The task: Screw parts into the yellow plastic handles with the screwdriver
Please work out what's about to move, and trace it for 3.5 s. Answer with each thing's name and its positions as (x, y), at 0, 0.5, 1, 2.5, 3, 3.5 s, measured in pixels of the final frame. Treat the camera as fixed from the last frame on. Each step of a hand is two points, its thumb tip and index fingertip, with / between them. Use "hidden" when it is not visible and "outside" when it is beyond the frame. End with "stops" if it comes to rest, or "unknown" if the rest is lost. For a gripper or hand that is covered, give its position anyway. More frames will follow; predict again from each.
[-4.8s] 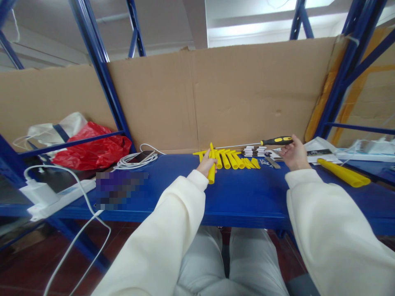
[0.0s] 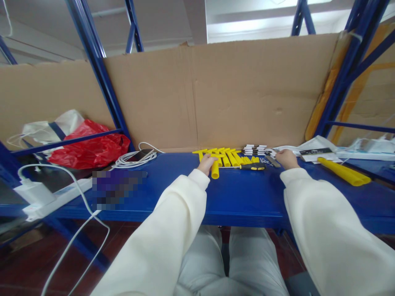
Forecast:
yellow plastic scraper handle: (215, 167) (217, 168) (218, 169) (203, 149) (237, 175) (248, 173)
black and white packaging card: (279, 151) hidden hidden (225, 160) (229, 154) (230, 152)
left hand: (218, 159)/(214, 153) (218, 160)/(214, 153) (218, 162)/(214, 153) (208, 149)/(199, 148) (230, 150)/(228, 150) (229, 151)/(227, 154)

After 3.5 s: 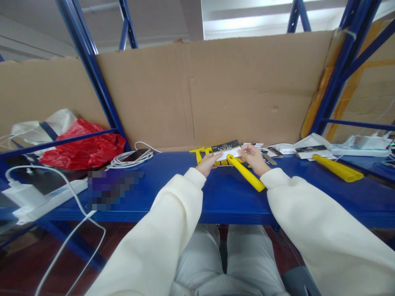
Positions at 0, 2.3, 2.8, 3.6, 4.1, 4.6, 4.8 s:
yellow plastic scraper handle: (244, 171) hidden hidden (326, 166) stops
black and white packaging card: (226, 150) hidden hidden (309, 150) stops
yellow plastic scraper handle: (234, 155) (234, 155) (234, 155) (234, 155) (228, 155) (228, 145) (228, 149)
left hand: (225, 150)/(224, 152) (218, 154)/(218, 150) (221, 158)/(221, 156) (203, 164)/(205, 161) (200, 160)/(202, 155) (210, 150)/(217, 149) (218, 153)/(224, 151)

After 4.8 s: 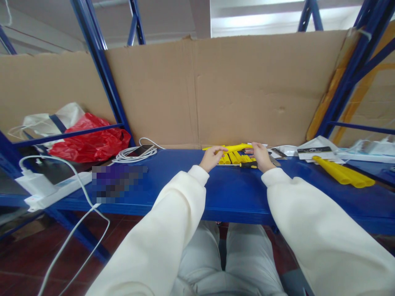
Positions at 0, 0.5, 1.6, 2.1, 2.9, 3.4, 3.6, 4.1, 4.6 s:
yellow plastic scraper handle: (231, 148) (227, 154) (223, 156) stops
metal scraper blade: hidden hidden (272, 161) (271, 159) (266, 150) (229, 151) stops
left hand: (222, 152)/(227, 150) (220, 162)/(221, 156) (220, 159)/(219, 159) (221, 160)/(220, 160) (221, 160)/(220, 159) (224, 160)/(223, 156) stops
right hand: (250, 142)/(247, 143) (235, 153)/(234, 149) (266, 155)/(269, 155) (266, 157)/(276, 158) (263, 150)/(266, 154) (228, 155)/(238, 158) stops

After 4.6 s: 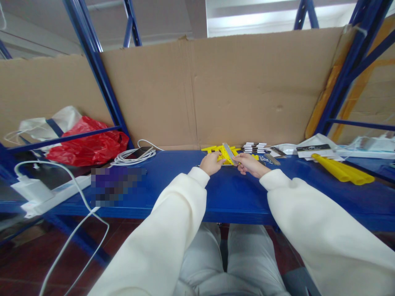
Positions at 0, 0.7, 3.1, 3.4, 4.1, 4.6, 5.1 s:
metal scraper blade: (230, 153) (230, 155) (233, 161) (234, 161) hidden hidden hidden
small yellow plastic clamp plate: (246, 158) (246, 158) hidden (244, 158) (234, 161) stops
left hand: (222, 159)/(222, 156) (223, 160)/(228, 156) (225, 163)/(228, 156) (227, 164)/(228, 152) (228, 164)/(229, 153) (228, 162)/(233, 156) (227, 161)/(232, 156)
right hand: (227, 157)/(234, 158) (244, 148)/(247, 153) unknown

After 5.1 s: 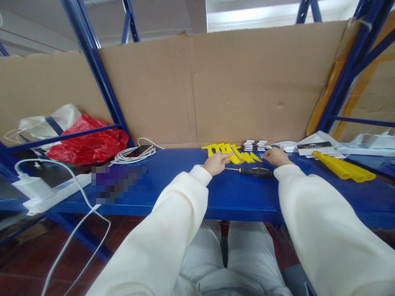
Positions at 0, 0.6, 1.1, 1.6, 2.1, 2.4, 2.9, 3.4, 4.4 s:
right hand: (265, 156)/(263, 158) (263, 157)/(261, 159) (255, 157)/(260, 155) (244, 146)/(244, 148) (235, 151)/(237, 152) (236, 151)/(237, 153) (236, 150)/(240, 147) (233, 151)/(239, 149) (229, 154)/(232, 154)

